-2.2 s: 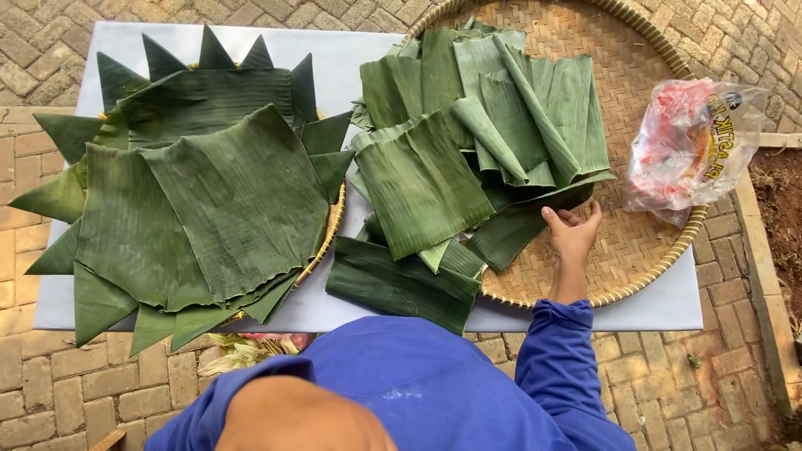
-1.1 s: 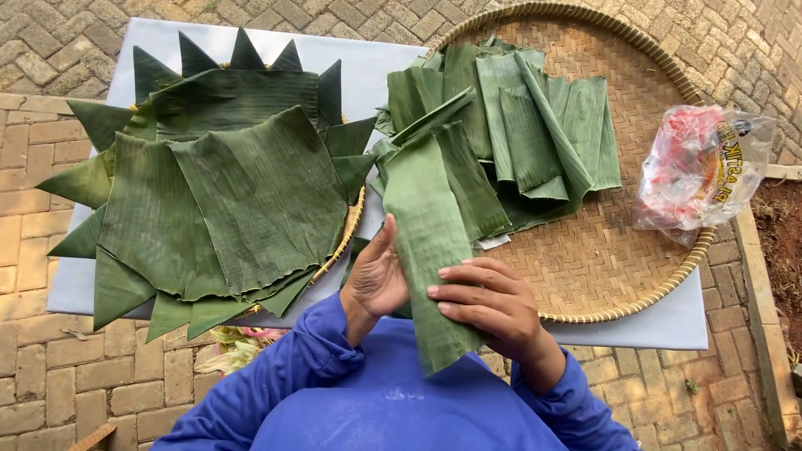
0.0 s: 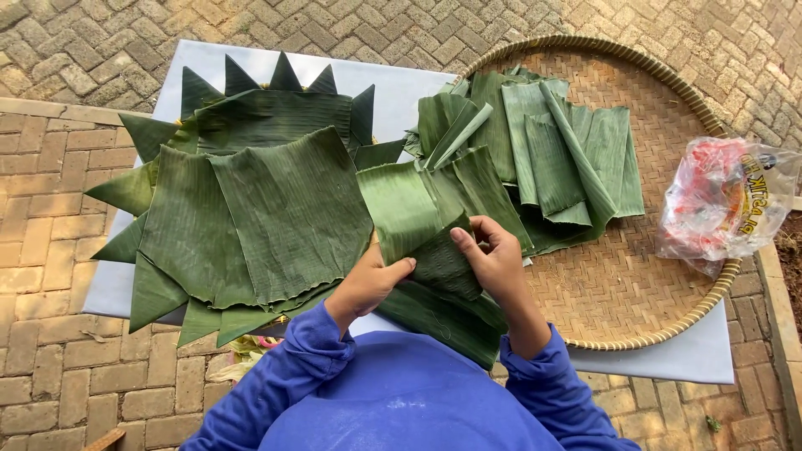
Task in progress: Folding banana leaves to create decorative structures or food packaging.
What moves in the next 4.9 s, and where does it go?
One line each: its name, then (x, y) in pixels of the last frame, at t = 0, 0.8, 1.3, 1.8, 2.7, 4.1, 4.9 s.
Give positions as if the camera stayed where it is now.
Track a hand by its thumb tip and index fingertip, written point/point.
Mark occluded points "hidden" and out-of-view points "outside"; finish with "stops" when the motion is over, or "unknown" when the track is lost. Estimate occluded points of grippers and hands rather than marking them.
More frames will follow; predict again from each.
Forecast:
banana leaf piece: (420, 232) (424, 243) (391, 261) (401, 254) (384, 285) (413, 239) (309, 286)
left hand: (413, 265)/(415, 232) (395, 261)/(403, 230) (363, 237)/(375, 229) (346, 236)/(359, 213) (357, 240)/(369, 233) (351, 271)/(371, 266) (289, 287)/(301, 302)
right hand: (454, 230)/(461, 233) (476, 259)/(487, 208) (407, 261)/(428, 220) (405, 264)/(399, 238) (396, 279)/(383, 268) (421, 223)/(423, 213) (321, 278)/(332, 276)

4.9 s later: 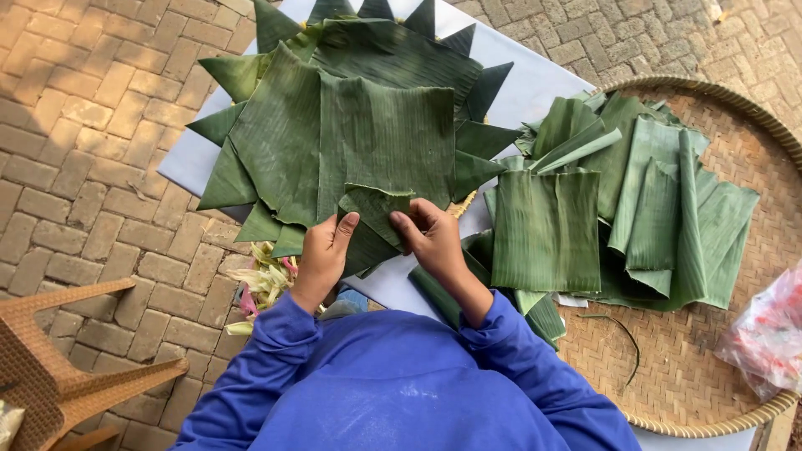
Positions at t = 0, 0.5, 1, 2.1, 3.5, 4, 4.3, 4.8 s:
banana leaf piece: (372, 225) (264, 232) (282, 224) (483, 231) (442, 240) (430, 241) (428, 246) (429, 252)
left hand: (355, 219)/(357, 237) (257, 251)/(223, 244) (277, 261)/(277, 227) (402, 230)/(410, 229) (407, 244)/(425, 227) (388, 237)/(422, 221) (401, 245)/(423, 230) (397, 226)/(412, 203)
right hand: (388, 223)/(397, 226) (361, 215)/(355, 200) (386, 225)/(384, 210) (492, 236)/(486, 220) (447, 232)/(453, 201) (448, 245)/(429, 231) (450, 244)/(432, 234) (435, 240)/(429, 233)

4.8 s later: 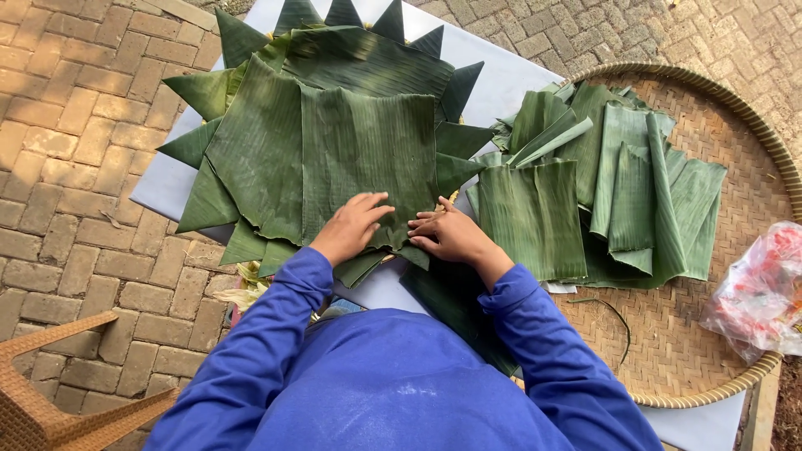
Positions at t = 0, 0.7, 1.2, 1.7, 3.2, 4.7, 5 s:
banana leaf piece: hidden hidden hidden hidden (547, 239) (649, 238) (504, 238)
wide streaked banana leaf sheet: (531, 222) (531, 222) (531, 222) (562, 208) (495, 223) (512, 251) (525, 267)
left hand: (379, 232)/(392, 206) (389, 252)/(390, 206) (381, 219)/(388, 191) (450, 222)/(468, 200) (511, 283)/(529, 256) (513, 276)/(532, 259) (486, 238)/(497, 237)
right hand: (418, 242)/(412, 236) (404, 223)/(403, 208) (528, 228)/(531, 210) (625, 247)/(630, 240) (601, 256)/(585, 250) (675, 308)/(675, 279) (542, 276)/(538, 253)

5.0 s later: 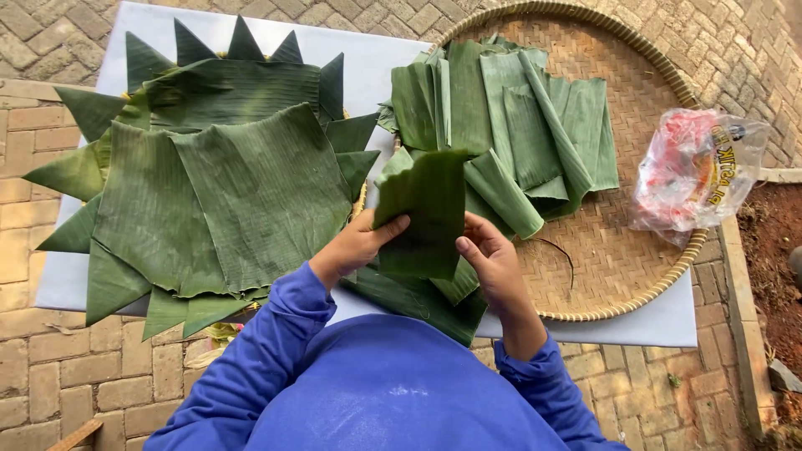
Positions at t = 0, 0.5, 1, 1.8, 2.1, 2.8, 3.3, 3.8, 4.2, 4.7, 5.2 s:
banana leaf piece: (422, 213) (352, 235) (328, 203) (349, 201) (358, 196) (371, 198) (384, 209) (377, 235) (366, 251) stops
wide streaked banana leaf sheet: (429, 230) (436, 256) stops
left hand: (404, 218)/(418, 214) (298, 195)/(366, 203) (307, 221)/(341, 212) (333, 222)/(344, 208) (345, 221)/(348, 206) (334, 206)/(337, 194) (352, 238)/(353, 202) (349, 240)/(346, 194) (324, 206)/(327, 192) (337, 213)/(351, 208) (344, 216)/(343, 217)
right hand: (466, 234)/(458, 215) (380, 262)/(368, 254) (345, 290)/(331, 260) (393, 235)/(400, 242) (374, 236)/(379, 227) (380, 232)/(377, 211) (393, 228)/(391, 200) (400, 231)/(388, 220) (385, 256)/(374, 237) (394, 260)/(383, 246) (405, 257)/(393, 255)

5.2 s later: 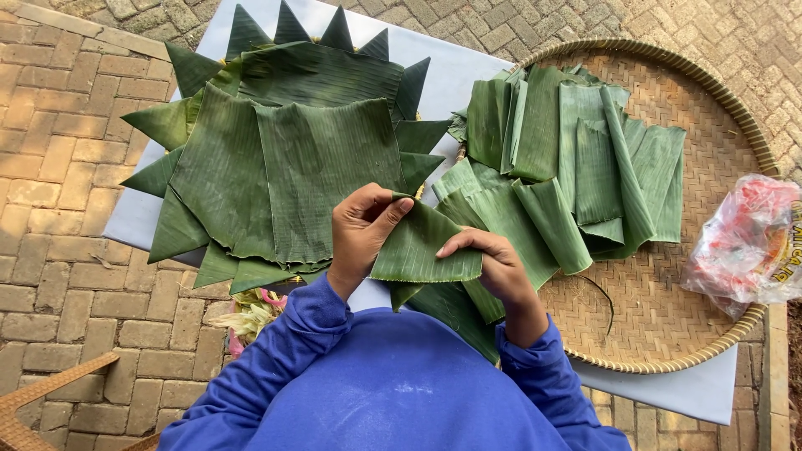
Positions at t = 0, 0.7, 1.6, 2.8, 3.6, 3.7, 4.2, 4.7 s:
banana leaf piece: (421, 248) (422, 232) (444, 185) (415, 200) (422, 210) stops
left hand: (406, 205)/(404, 206) (412, 238)/(393, 231) (400, 237)/(394, 186) (397, 237)/(402, 216) (399, 226)/(403, 191) stops
right hand: (456, 258)/(443, 254) (438, 216)/(437, 214) (458, 195)/(460, 161) (409, 216)/(409, 179) (441, 158)/(446, 150) (445, 162)/(448, 155) (433, 148)/(448, 131) (407, 114)/(412, 104)

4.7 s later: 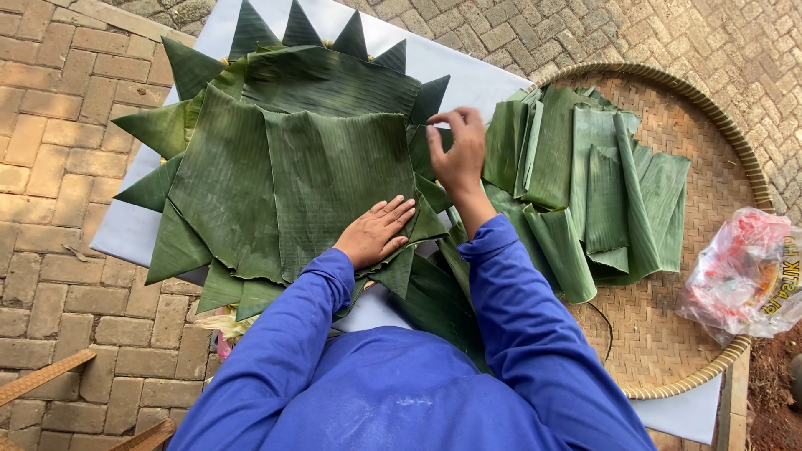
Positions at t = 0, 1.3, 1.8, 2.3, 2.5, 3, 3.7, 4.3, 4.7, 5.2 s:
left hand: (405, 240)/(413, 208) (396, 245)/(392, 209) (388, 216)/(393, 188) (378, 200)/(373, 158) (381, 177)/(370, 137) (390, 225)/(395, 195) outside outside outside outside
right hand: (428, 130)/(434, 121) (375, 186)/(381, 144) (389, 243)/(396, 214) (402, 245)/(400, 220) (402, 250)/(400, 225) (394, 260)/(393, 241) (469, 265)/(455, 246) (448, 271)/(431, 257) (495, 264)/(483, 247) (570, 265)/(567, 245)

